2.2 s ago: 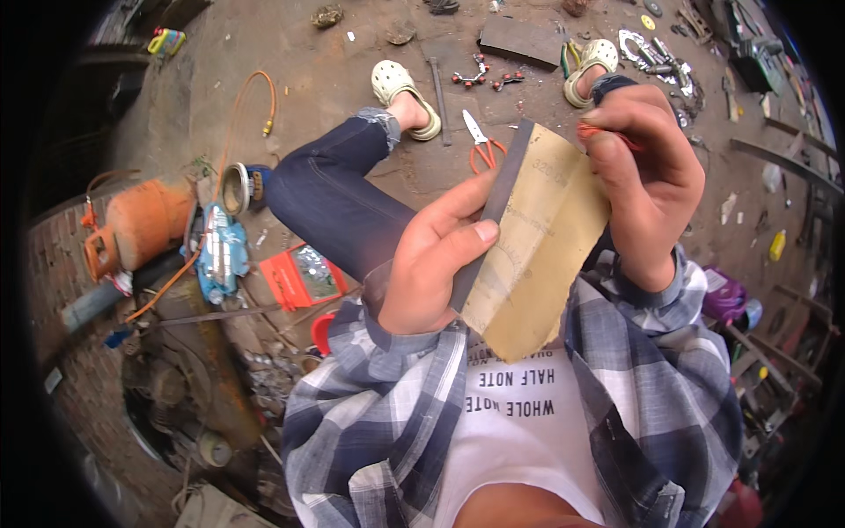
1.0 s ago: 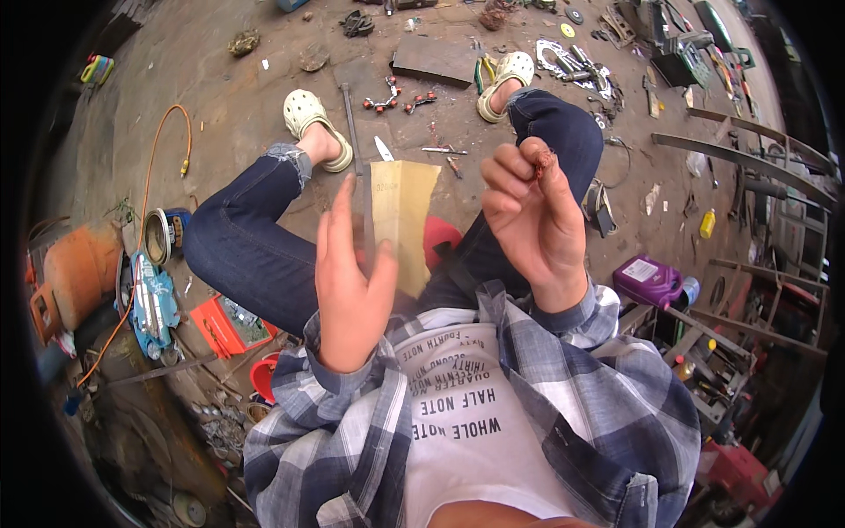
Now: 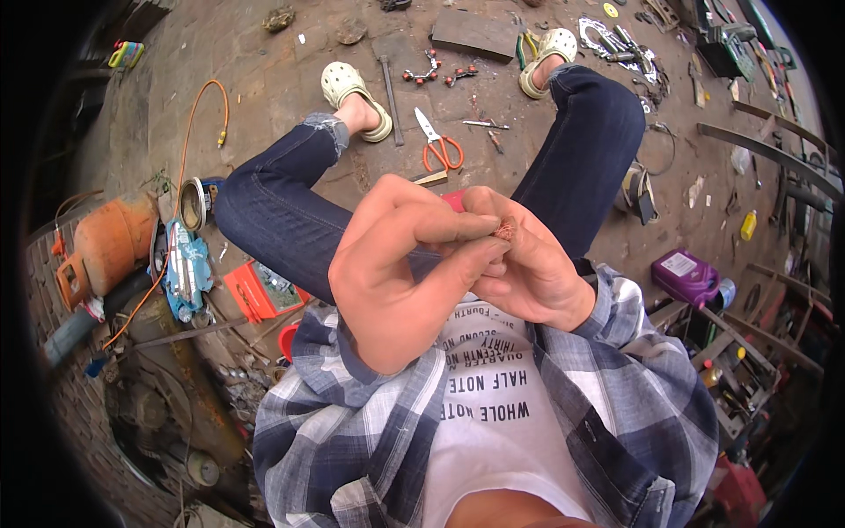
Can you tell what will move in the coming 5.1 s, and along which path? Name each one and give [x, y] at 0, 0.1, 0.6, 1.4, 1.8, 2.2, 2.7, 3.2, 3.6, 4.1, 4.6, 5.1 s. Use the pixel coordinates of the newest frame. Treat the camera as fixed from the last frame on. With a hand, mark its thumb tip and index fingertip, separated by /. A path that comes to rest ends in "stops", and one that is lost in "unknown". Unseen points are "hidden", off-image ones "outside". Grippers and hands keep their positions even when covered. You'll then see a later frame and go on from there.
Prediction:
small copper wire bundle: [504, 231] [506, 231] [492, 223] [485, 217] [474, 213] [462, 202] [458, 205] [463, 207] [470, 215] [448, 195] [451, 192] [490, 150]
left hand: [489, 247]/[482, 226] [491, 248]/[484, 228] [466, 216]/[480, 216] [465, 219]/[475, 208] [444, 204]/[462, 206] [464, 216]/[466, 192] [460, 216]/[454, 195] [463, 219]/[456, 192] [471, 229]/[466, 206] [422, 183]/[441, 177] [431, 181]/[444, 166] [464, 182]/[476, 190]
right hand: [516, 219]/[491, 231] [516, 219]/[491, 231] [515, 214]/[501, 228] [504, 208]/[495, 221] [483, 213]/[481, 207] [482, 196]/[466, 208] [483, 198]/[448, 205] [487, 202]/[458, 206] [485, 210]/[468, 211] [468, 203]/[447, 194] [466, 196]/[442, 197] [497, 163]/[486, 153]

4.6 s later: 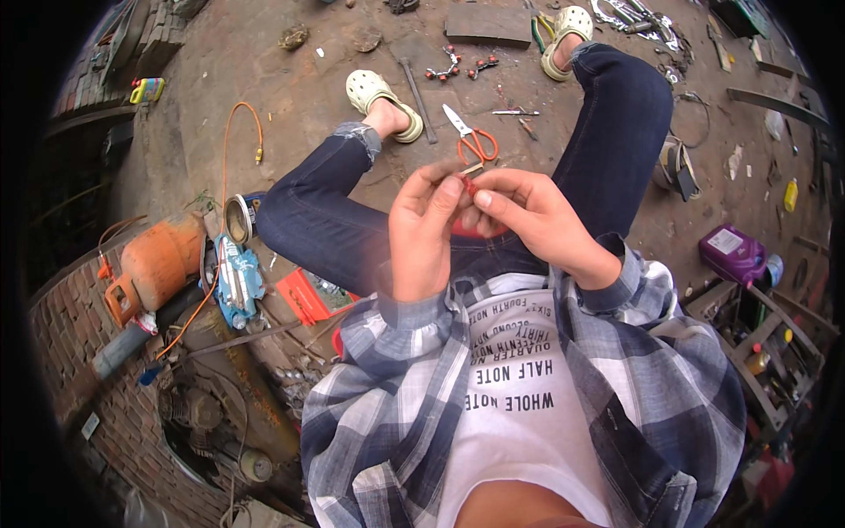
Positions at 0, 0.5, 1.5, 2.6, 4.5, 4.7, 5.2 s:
small copper wire bundle: [470, 187] [508, 141] [520, 183] [470, 156] [526, 103] stops
short stator segment with copper coils: [483, 65] [483, 65] [483, 65] [483, 65] [484, 73] [475, 68] [485, 91]
left hand: [448, 179]/[462, 163] [485, 176]/[499, 182] [500, 209]/[503, 205] [463, 175]/[468, 171] [471, 90]/[471, 94] [476, 81]/[481, 85] [463, 89]/[453, 89]
right hand: [484, 191]/[463, 193] [515, 153]/[504, 144] [533, 182]/[529, 185] [470, 157]/[490, 158] [530, 108]/[521, 106] [530, 105]/[520, 105] [532, 111]/[523, 111]

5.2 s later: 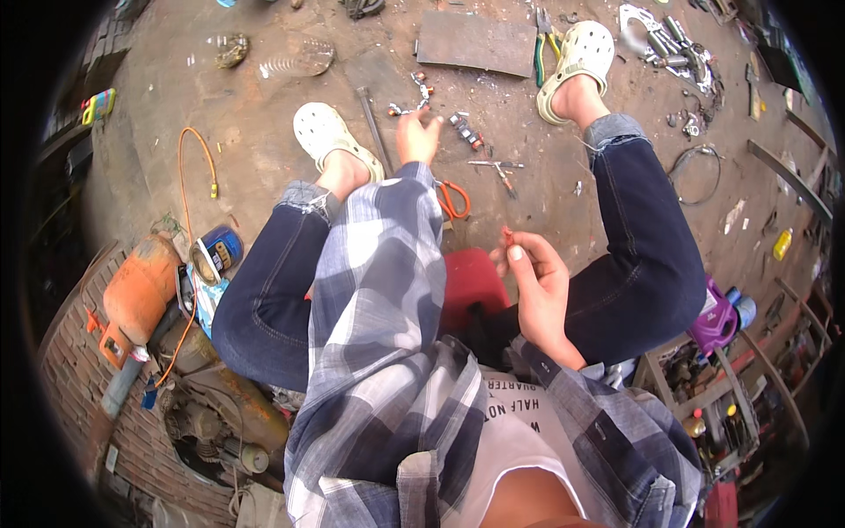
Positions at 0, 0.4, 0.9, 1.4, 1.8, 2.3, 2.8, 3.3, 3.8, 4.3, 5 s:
small copper wire bundle: [507, 238] [503, 237] [511, 252] [475, 513] outside [299, 518] outside [259, 462] [217, 473] [322, 518] [297, 423]
long stator segment with copper coils: [417, 102] [422, 89] [392, 228] [389, 506] [326, 501] [295, 479] [286, 470] [261, 468] [280, 480] [285, 459] [278, 431]
left hand: [440, 119]/[428, 114] [433, 100]/[418, 99] [414, 225]/[415, 209] [412, 466]/[394, 449] [350, 473]/[334, 468] [311, 451]/[292, 458] [308, 449]/[290, 438] [290, 461]/[254, 420] [316, 462]/[254, 447] [317, 441]/[261, 425] [286, 411]/[263, 385]
right hand: [510, 250]/[501, 239] [507, 249]/[499, 237] [515, 272]/[496, 247] [485, 517]/[447, 502] outside [305, 524]/[292, 508] outside/[268, 525] [261, 469]/[260, 455] [232, 483]/[221, 459] [321, 522]/[322, 510] [314, 432]/[296, 412]

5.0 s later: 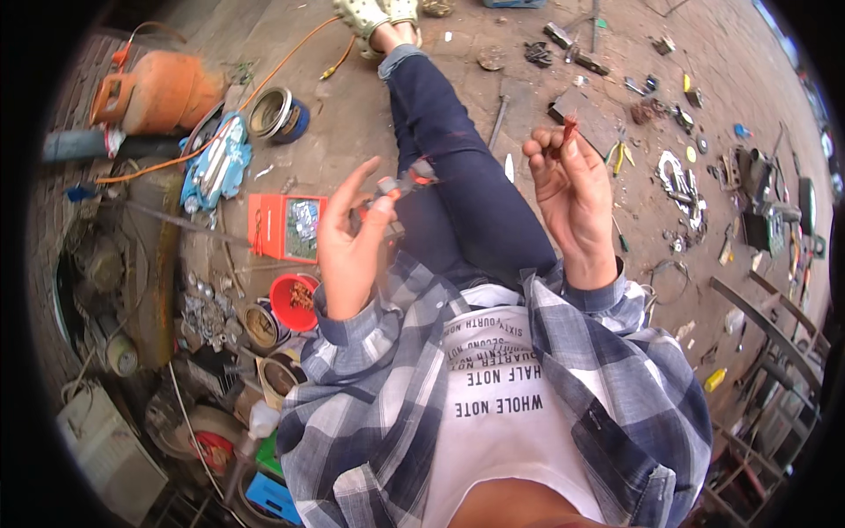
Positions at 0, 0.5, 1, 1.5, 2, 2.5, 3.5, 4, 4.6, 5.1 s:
small copper wire bundle: [569, 129] [533, 176] [473, 224] [488, 232] [500, 216] [523, 168] [519, 180] [509, 219] [514, 165] [525, 194]
long stator segment with copper coils: [393, 191] [377, 208] [399, 168] [396, 169] [408, 167] [438, 163] [439, 156] [449, 164] [447, 165] [433, 152]
left hand: [387, 201]/[375, 166] [359, 194]/[354, 155] [446, 220]/[455, 188] [455, 236]/[451, 209] [462, 226]/[460, 211] [498, 204]/[493, 188] [497, 213]/[490, 195] [492, 218]/[490, 206] [496, 215]/[492, 205] [490, 207]/[480, 190]
right hand: [576, 144]/[549, 134] [540, 184]/[518, 171] [488, 231]/[469, 223] [495, 233]/[475, 229] [507, 221]/[486, 217] [531, 184]/[508, 167] [528, 198]/[526, 171] [527, 211]/[525, 194] [536, 172]/[542, 160] [548, 192]/[547, 181]

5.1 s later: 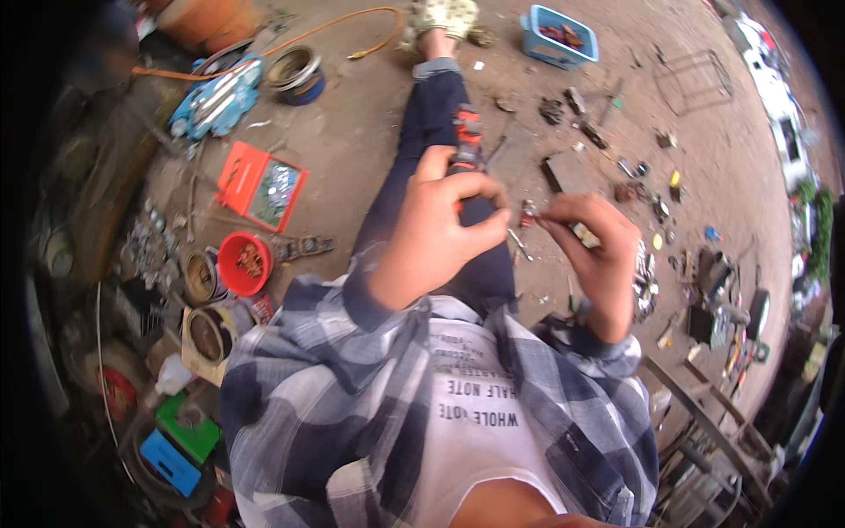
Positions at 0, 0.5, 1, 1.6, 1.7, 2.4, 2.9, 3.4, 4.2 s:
small copper wire bundle: [531, 219] hidden hidden [551, 230] [550, 235] [538, 274] [606, 197] [650, 140] [664, 128]
long stator segment with copper coils: [466, 152] [498, 146] [499, 141] [504, 153] [508, 153] [497, 182] [492, 194] [489, 195] [468, 179]
left hand: [498, 219]/[493, 201] [540, 227]/[529, 215] [541, 221]/[530, 209] [534, 222]/[532, 206] [518, 211]/[532, 185] [484, 222]/[482, 142] [467, 237]/[494, 167] [461, 237]/[491, 174] [445, 227]/[469, 164]
right hand: [550, 224]/[554, 213] [581, 204]/[583, 196] [561, 232]/[564, 227] [557, 234]/[569, 230] [587, 197]/[581, 182] [552, 267]/[555, 262] [577, 225]/[579, 217] [648, 157]/[655, 155] [661, 144]/[667, 141]

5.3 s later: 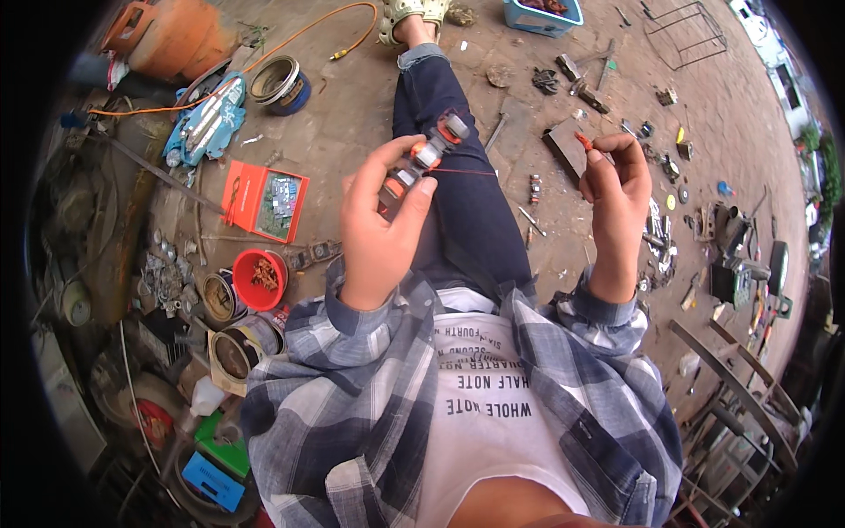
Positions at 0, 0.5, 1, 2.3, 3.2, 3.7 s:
small copper wire bundle: [584, 141] [510, 163] hidden hidden hidden [566, 130]
long stator segment with copper coils: [422, 158] [481, 211] [475, 209] [498, 226] [503, 218] [517, 199]
single stator tooth with copper coil: [453, 128] [519, 187] [524, 203] [549, 219] [550, 209] [564, 177]
left hand: [433, 186]/[419, 145] [489, 247]/[464, 189] [512, 236]/[460, 180] [537, 282]/[500, 203] [494, 262]/[468, 214] [542, 198]/[479, 265]
right hand: [591, 152]/[592, 145] [521, 139]/[493, 144] [536, 151]/[504, 211] [578, 161]/[522, 224] [547, 153]/[537, 204] [568, 147]/[555, 143]

